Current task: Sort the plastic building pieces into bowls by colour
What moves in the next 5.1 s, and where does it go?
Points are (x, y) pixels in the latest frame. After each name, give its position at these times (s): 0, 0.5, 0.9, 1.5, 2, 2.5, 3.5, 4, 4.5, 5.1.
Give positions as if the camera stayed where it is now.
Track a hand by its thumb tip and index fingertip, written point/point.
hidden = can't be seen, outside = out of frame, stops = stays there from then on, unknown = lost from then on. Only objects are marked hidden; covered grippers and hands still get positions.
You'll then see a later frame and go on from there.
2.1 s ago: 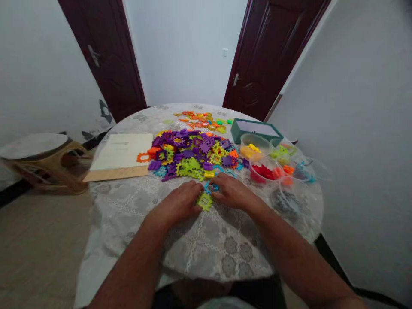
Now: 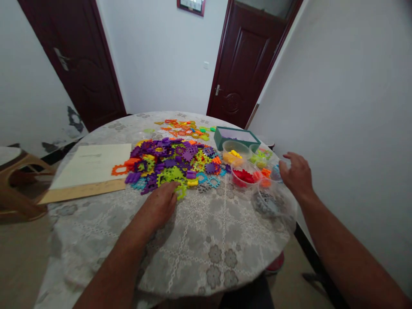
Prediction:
light blue toothed frame piece: (214, 182) (213, 184) (199, 203) (201, 191) (266, 162) (282, 174) hidden hidden hidden hidden
bunch of lime green gear pieces: (180, 191) (178, 196) (178, 198) (176, 198) (175, 197) (178, 196) (173, 198) (181, 193) (179, 193) (175, 188)
yellow ridged piece: (192, 182) (192, 182) (192, 182) (192, 182) (192, 182) (192, 182) (199, 181) (190, 190) (194, 188) (213, 168)
left hand: (176, 195)/(181, 186) (174, 198)/(179, 191) (174, 201)/(179, 201) (173, 200)/(177, 192) (173, 197)/(175, 191) (174, 196)/(177, 188) (170, 198)/(177, 188) (181, 195)/(184, 184) (178, 194)/(180, 182) (172, 189)/(176, 177)
right hand: (281, 162)/(281, 156) (214, 189)/(211, 184) (207, 208)/(196, 200) (207, 199)/(200, 188) (268, 170)/(268, 159) (292, 166)/(292, 159) (201, 186)/(201, 185) (193, 195)/(188, 189) (195, 191)/(193, 188) (220, 170)/(217, 170)

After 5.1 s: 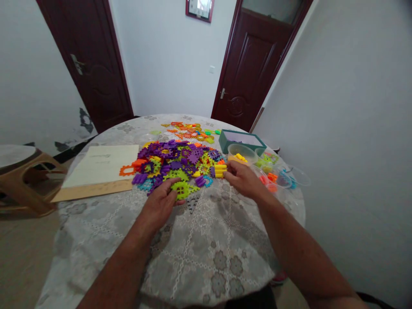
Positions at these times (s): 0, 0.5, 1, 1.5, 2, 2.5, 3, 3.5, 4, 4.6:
bunch of lime green gear pieces: (182, 190) (179, 188) (180, 188) (176, 187) (180, 187) (178, 187) (176, 184) (176, 186) (182, 188) (155, 179)
yellow ridged piece: (220, 171) (242, 155) (239, 158) stops
clear bowl of grey pieces: hidden hidden hidden (270, 207) (274, 210) (285, 206) (285, 212) stops
left hand: (178, 191)/(182, 179) (178, 191)/(181, 178) (177, 193)/(181, 179) (177, 190)/(180, 176) (180, 190)/(182, 178) (178, 190)/(180, 177) (172, 189)/(174, 176) (174, 189)/(175, 178) (178, 195)/(180, 181) (157, 185)/(152, 170)
right hand: (226, 174)/(224, 173) (248, 157)/(248, 154) (250, 154)/(250, 149) (270, 206)/(266, 194) (280, 212)/(269, 200) (267, 211)/(259, 201) (199, 191)/(196, 186) (194, 194)/(194, 187) (193, 191)/(192, 190) (183, 201)/(179, 191)

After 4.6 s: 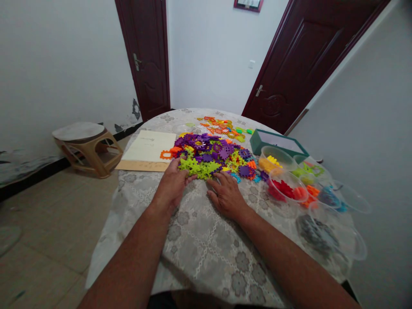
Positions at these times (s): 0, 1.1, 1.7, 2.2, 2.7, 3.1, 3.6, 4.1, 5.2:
bunch of lime green gear pieces: (190, 166) (187, 165) (209, 175) (173, 160) (182, 165) (208, 174) (215, 183) (220, 180) (305, 168)
left hand: (191, 171)/(188, 156) (189, 173)/(184, 153) (209, 187)/(209, 168) (176, 167)/(168, 150) (184, 172)/(179, 154) (205, 184)/(207, 163) (211, 189)/(216, 170) (220, 184)/(219, 171) (215, 191)/(217, 184)
right hand: (210, 192)/(207, 181) (214, 192)/(208, 193) (215, 189)/(213, 183) (209, 184)/(202, 174) (206, 179)/(203, 174) (226, 176)/(227, 177) (224, 179)/(223, 180) (217, 186)/(220, 179) (317, 154)/(316, 151)

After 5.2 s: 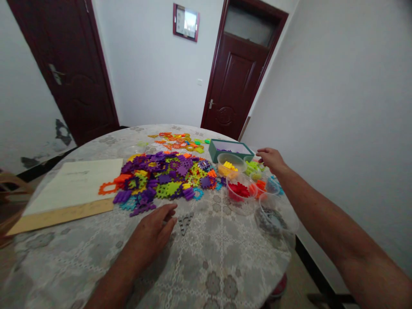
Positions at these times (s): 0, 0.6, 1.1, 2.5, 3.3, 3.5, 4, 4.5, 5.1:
grey triangular piece: (185, 223) (185, 224) (191, 210) hidden hidden hidden hidden hidden hidden
orange ridged piece: hidden hidden hidden hidden (189, 203) (188, 205) (192, 208) (203, 197) (203, 205)
purple square plate piece: hidden hidden hidden hidden hidden (194, 229) (200, 240) stops
purple ridged piece: (188, 194) (188, 194) (188, 194) (188, 194) (176, 218) (171, 222) hidden hidden hidden
left hand: (176, 217)/(179, 207) (187, 234)/(187, 219) (183, 223)/(186, 207) (159, 217)/(163, 206) (169, 227)/(171, 204) (172, 231)/(174, 207) (186, 242)/(191, 218) (177, 225)/(178, 216) (177, 222)/(177, 212)
right hand: (258, 154)/(257, 152) (194, 226)/(188, 216) (199, 209)/(195, 205) (201, 178)/(209, 173) (186, 214)/(185, 205) (192, 208)/(186, 205) (195, 213)/(188, 209) (206, 198)/(201, 191) (204, 197)/(198, 196)

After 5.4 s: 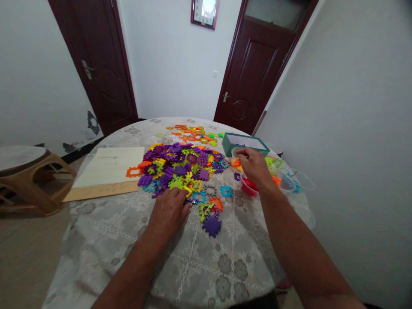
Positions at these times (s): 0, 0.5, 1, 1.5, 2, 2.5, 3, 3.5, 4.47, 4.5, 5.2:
orange ridged piece: (236, 163) (258, 160) (266, 171) (275, 182) hidden hidden hidden hidden hidden hidden hidden
light blue square frame piece: (227, 191) (227, 191) (227, 191) (226, 191) (202, 198) (196, 199) (174, 190) (175, 189) (178, 191) (180, 192) (255, 175)
light blue square frame piece: (198, 197) (198, 197) (198, 197) (198, 197) (198, 198) (189, 203) (173, 193) (174, 191) (177, 193) (179, 194) (251, 177)
purple square plate piece: (212, 225) (212, 225) (212, 225) (212, 225) (212, 225) (212, 223) (217, 192) (217, 190) (203, 206) stops
left hand: (188, 204)/(189, 197) (186, 202)/(187, 195) (188, 202)/(188, 196) (186, 204)/(187, 196) (198, 197)/(198, 190) (187, 196)/(190, 191) (179, 187)/(176, 179) (176, 194)/(176, 179) (180, 194)/(180, 182) (182, 195)/(182, 183) (196, 182)/(190, 180)
right hand: (241, 156)/(235, 154) (263, 157)/(259, 154) (271, 174)/(265, 170) (228, 197)/(224, 186) (207, 207)/(202, 193) (207, 228)/(203, 205) (215, 196)/(211, 186) (222, 181)/(213, 191) (212, 196)/(208, 188) (212, 196)/(207, 188) (254, 180)/(250, 176)

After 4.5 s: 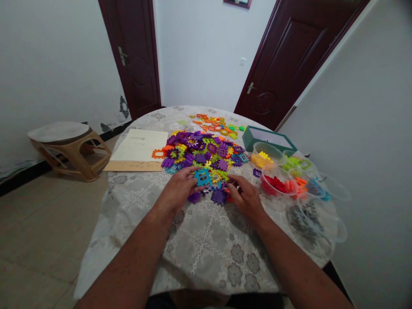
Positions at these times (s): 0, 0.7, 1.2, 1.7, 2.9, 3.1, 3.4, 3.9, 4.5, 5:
light blue square frame piece: (202, 177) (287, 171) (338, 180) (333, 187) hidden hidden hidden hidden hidden hidden
light blue square frame piece: (200, 179) (282, 172) (334, 180) (333, 189) hidden hidden hidden hidden hidden hidden
purple square plate piece: (219, 197) (219, 197) (219, 197) (219, 197) (215, 198) (216, 195) (206, 182) (203, 182) (198, 180) (196, 180)
purple ridged piece: (194, 197) (194, 197) (194, 197) (194, 197) (210, 194) (210, 192) (197, 179) (195, 185) (191, 177) (190, 182)
left hand: (201, 180)/(202, 169) (217, 169)/(211, 167) (205, 166)/(201, 163) (200, 176)/(200, 173) (214, 202)/(213, 190) (215, 201)/(218, 187) (209, 183)/(204, 177) (200, 178)/(199, 172) (199, 183)/(195, 168) (194, 178)/(192, 170)
right hand: (230, 186)/(226, 178) (281, 176)/(276, 171) (351, 184)/(347, 181) (237, 197)/(234, 191) (218, 198)/(213, 192) (220, 201)/(213, 190) (227, 192)/(224, 184) (229, 192)/(228, 184) (215, 200)/(210, 184) (211, 204)/(210, 202)

